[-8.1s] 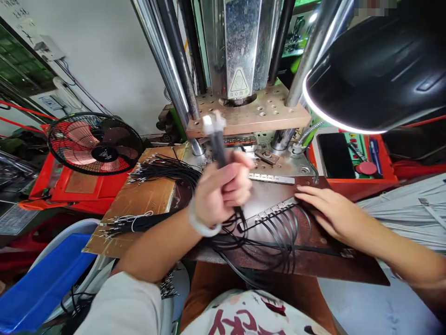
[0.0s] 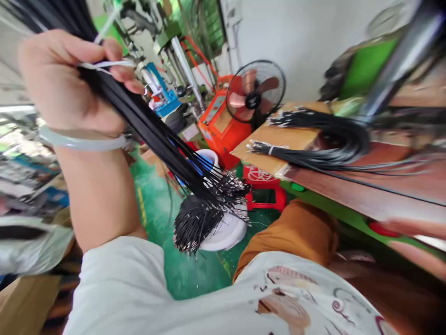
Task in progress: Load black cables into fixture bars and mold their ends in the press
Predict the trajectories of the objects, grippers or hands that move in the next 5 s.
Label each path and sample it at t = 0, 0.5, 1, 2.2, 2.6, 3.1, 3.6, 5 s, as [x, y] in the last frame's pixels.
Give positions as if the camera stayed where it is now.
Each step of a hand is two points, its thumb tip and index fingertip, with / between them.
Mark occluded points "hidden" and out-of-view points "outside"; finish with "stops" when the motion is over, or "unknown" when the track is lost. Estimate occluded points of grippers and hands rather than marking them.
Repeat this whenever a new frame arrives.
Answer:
large tied bundle of black cables: [139, 116] hidden [403, 156] [381, 175] [429, 151] outside stops

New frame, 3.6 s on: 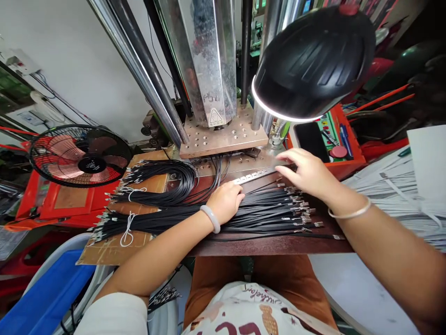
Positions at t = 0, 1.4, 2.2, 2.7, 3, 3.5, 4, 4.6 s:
slotted metal fixture bar: [255, 175] [243, 177] [250, 193] [248, 194] [254, 194] [250, 194] [254, 192] [254, 193]
small bunch of black cables: hidden [210, 184] [230, 210] [240, 215] [244, 217] [238, 217] stops
left hand: [244, 196]/[242, 196] [243, 167]/[249, 166] [231, 181]/[239, 184] [233, 190]/[246, 193] [244, 196]/[250, 198] [230, 191]/[239, 193] [234, 196]/[239, 201] [230, 192]/[233, 193]
right hand: [279, 166]/[277, 162] [246, 178]/[242, 173] [254, 183]/[253, 186] [254, 192]/[248, 196] [261, 190]/[250, 191] [263, 192]/[256, 196] [276, 177]/[273, 175] [292, 182]/[294, 187]

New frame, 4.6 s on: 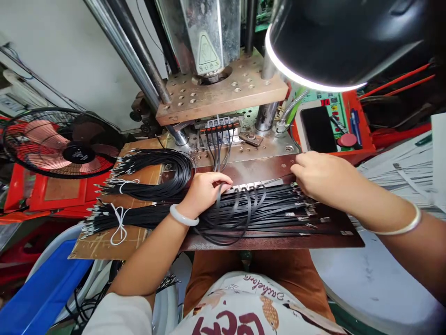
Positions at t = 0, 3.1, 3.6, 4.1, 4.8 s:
slotted metal fixture bar: [254, 185] [243, 186] [243, 186] [243, 186] [251, 185]
slotted metal fixture bar: [221, 123] [229, 154] [245, 154] stops
small bunch of black cables: [219, 154] [240, 176] [188, 183] [230, 161] [140, 168]
left hand: [228, 184]/[232, 185] [219, 153]/[217, 151] [191, 147]/[203, 157] [243, 147]/[247, 152] [105, 138]/[95, 149]
right hand: [296, 174]/[297, 179] [237, 146]/[241, 154] unknown

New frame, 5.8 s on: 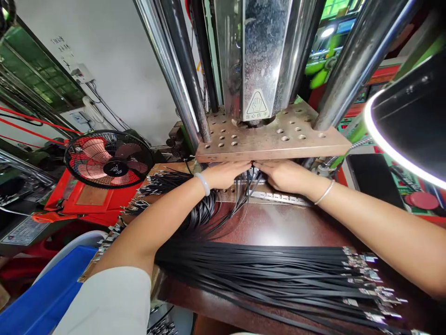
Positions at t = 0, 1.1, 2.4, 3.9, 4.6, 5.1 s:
small bunch of black cables: [240, 197] [239, 208] stops
left hand: [233, 172]/[250, 162] [196, 288]/[198, 273] unknown
right hand: [272, 171]/[257, 161] outside/[359, 330] outside/[347, 330] unknown

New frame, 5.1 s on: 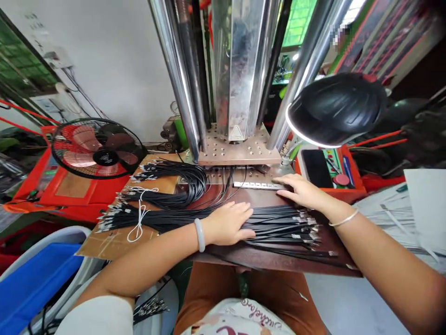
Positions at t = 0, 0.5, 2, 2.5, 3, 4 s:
single black cable: [258, 249] [258, 249] [258, 249] [266, 275] [257, 260] [262, 241]
left hand: [254, 235]/[256, 212] [244, 210]/[242, 208] unknown
right hand: [280, 189]/[274, 180] [304, 168]/[320, 165] [385, 257]/[387, 254] [290, 314]/[274, 285] [274, 268]/[268, 260] [326, 180]/[328, 175]

